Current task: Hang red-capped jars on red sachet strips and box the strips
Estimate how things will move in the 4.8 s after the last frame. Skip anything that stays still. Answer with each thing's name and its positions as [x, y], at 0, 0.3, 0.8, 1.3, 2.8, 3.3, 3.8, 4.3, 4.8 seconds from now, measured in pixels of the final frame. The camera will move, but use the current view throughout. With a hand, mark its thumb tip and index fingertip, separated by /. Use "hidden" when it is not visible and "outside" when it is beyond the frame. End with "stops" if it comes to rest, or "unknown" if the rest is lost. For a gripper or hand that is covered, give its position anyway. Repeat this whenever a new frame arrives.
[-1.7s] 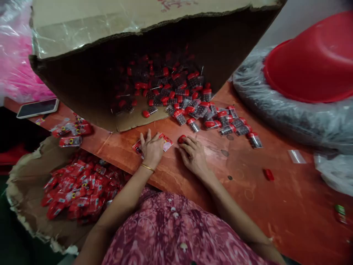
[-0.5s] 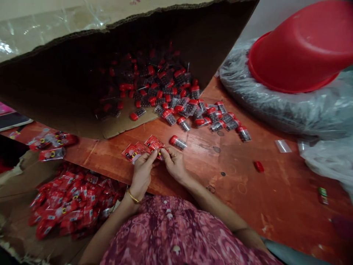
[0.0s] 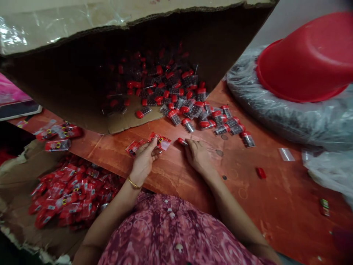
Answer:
red-capped clear jar: [184, 143] [184, 160] [179, 156] [172, 148] hidden hidden hidden hidden hidden
red-capped clear jar: [188, 125] [188, 125] [188, 125] [188, 125] [187, 124] [185, 142] [181, 142] stops
red printed sachet: hidden hidden hidden hidden hidden hidden [153, 142] [163, 142] [167, 138]
left hand: [159, 138]/[157, 142] [165, 141]/[163, 147] [173, 148]/[169, 147] [172, 143]/[171, 149] unknown
right hand: [185, 147]/[183, 141] [184, 164]/[181, 163] [178, 158]/[175, 158] [178, 152]/[177, 153] [178, 133]/[180, 128] [185, 149]/[184, 145] [173, 147]/[172, 144] [168, 144]/[171, 144] [173, 143]/[172, 147]

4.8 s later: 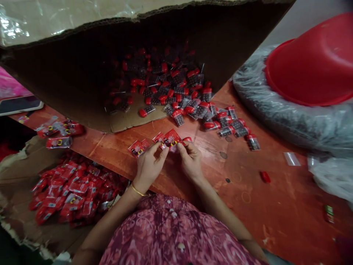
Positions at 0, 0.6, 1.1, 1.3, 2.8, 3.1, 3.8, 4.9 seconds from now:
red-capped clear jar: [187, 142] [187, 142] [189, 145] [189, 149] [181, 160] [180, 161] [174, 154] hidden
red printed sachet: [171, 139] [168, 148] [166, 144] [165, 144] [167, 147] [167, 146] [165, 146] hidden
left hand: [169, 150]/[167, 144] [170, 149]/[166, 154] [166, 143]/[163, 149] [165, 143]/[162, 148] [171, 147]/[170, 154] unknown
right hand: [178, 145]/[175, 148] [176, 150]/[174, 159] [187, 149]/[192, 143] [188, 153]/[189, 149] [183, 161]/[181, 157] [182, 160]/[180, 157] [177, 156]/[175, 152] [193, 142]/[199, 132]

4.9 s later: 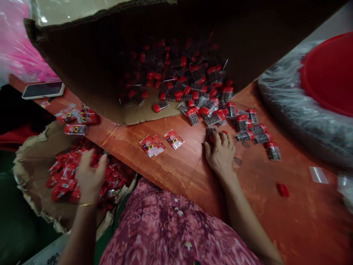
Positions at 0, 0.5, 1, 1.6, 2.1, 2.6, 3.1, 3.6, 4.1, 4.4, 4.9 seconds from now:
red-capped clear jar: [212, 136] [213, 139] [213, 139] [213, 139] [213, 139] [208, 142] [201, 144] [207, 157] [199, 168] [199, 164] [194, 158]
red printed sachet: hidden hidden [163, 140] [174, 136] [183, 143] [182, 145] [178, 144] [177, 145] [186, 150] [187, 150] [185, 142]
left hand: [106, 156]/[97, 149] [154, 145]/[148, 136] [164, 143]/[163, 138] [173, 144]/[174, 137] [187, 147]/[183, 149] [182, 141]/[178, 143] [176, 139]/[175, 143] [178, 139]/[175, 143] [187, 143]/[182, 150] [187, 144]/[183, 150] [193, 151]/[185, 147]
right hand: [206, 143]/[214, 133] [173, 148]/[174, 142] [178, 150]/[177, 144] [177, 143]/[174, 143] [187, 148]/[183, 153] [213, 138]/[207, 134] [204, 146]/[202, 140] [204, 161]/[207, 153] [197, 174]/[197, 165] [197, 170]/[197, 161] [189, 163]/[190, 154]

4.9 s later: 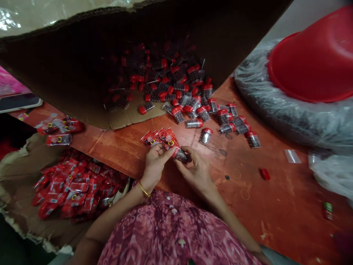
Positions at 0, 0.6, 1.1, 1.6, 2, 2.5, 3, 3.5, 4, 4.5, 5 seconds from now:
red-capped clear jar: [180, 155] [170, 146] [166, 143] hidden hidden hidden hidden hidden hidden hidden hidden
red printed sachet: [170, 141] [162, 135] [165, 139] hidden hidden hidden hidden hidden hidden hidden hidden
red-capped clear jar: [206, 135] [206, 135] [206, 135] [205, 136] [185, 144] [187, 142] [187, 142] [188, 144] [188, 157] [188, 163] [185, 169]
red printed sachet: hidden hidden hidden hidden hidden [160, 138] [164, 145] [160, 141] [167, 144] [169, 146] [169, 148]
left hand: [177, 148]/[171, 145] [171, 143]/[167, 142] [171, 148]/[170, 150] unknown
right hand: [177, 160]/[177, 151] [177, 153]/[177, 149] [167, 152]/[175, 156] [202, 137]/[204, 130] [182, 149]/[184, 139] [170, 144]/[169, 140] [170, 144]/[172, 155] [179, 148]/[182, 141] [193, 159]/[187, 158] [193, 165]/[188, 165] [189, 167]/[185, 170]

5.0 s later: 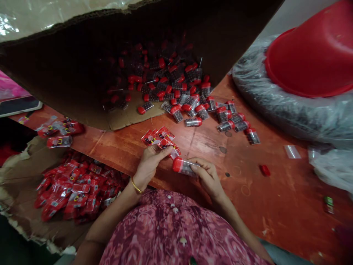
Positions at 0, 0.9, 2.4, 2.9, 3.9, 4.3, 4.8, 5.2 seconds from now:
red-capped clear jar: [184, 167] [181, 154] hidden hidden hidden hidden hidden hidden
red-capped clear jar: [193, 122] [193, 122] [192, 137] [188, 147] [193, 144] stops
red printed sachet: hidden hidden hidden hidden [154, 138] [159, 135] [166, 143] [166, 141]
left hand: [174, 147]/[171, 148] [179, 150]/[176, 151] [123, 155]/[122, 150] [151, 144]/[153, 140] [152, 139]/[153, 136] [160, 142]/[157, 133] [170, 145]/[168, 145] [168, 139]/[165, 143]
right hand: [189, 165]/[185, 168] [185, 156]/[179, 155] [180, 145]/[181, 144] [177, 146]/[176, 146] [167, 147]/[166, 148] [165, 138]/[164, 142] [173, 143]/[171, 151] [186, 148]/[196, 138]

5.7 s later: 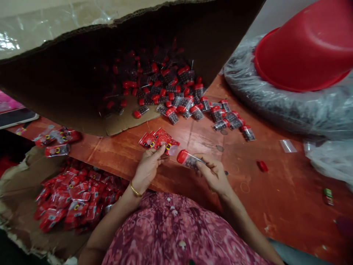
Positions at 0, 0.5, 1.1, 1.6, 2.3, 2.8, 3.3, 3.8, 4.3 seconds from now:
red-capped clear jar: [188, 160] [188, 169] [180, 158] [170, 151] [167, 150] [143, 153] hidden hidden hidden
red printed sachet: [167, 146] [171, 153] [166, 147] [161, 140] [157, 143] [140, 152] hidden hidden hidden
red-capped clear jar: hidden hidden hidden hidden hidden hidden [197, 145] [188, 149] [192, 147]
left hand: [169, 146]/[167, 150] [171, 146]/[171, 153] [176, 151]/[172, 151] [172, 145]/[173, 148] [170, 144]/[172, 152] [150, 157]/[151, 157] [99, 166]/[97, 161] [151, 145]/[152, 141] [156, 144]/[152, 132]
right hand: [196, 160]/[188, 160] [193, 167]/[187, 171] [185, 158]/[177, 160] [175, 155]/[170, 158] [173, 157]/[168, 160] [169, 146]/[176, 144] [191, 151]/[194, 140] [185, 153]/[182, 149] [160, 139]/[160, 146]

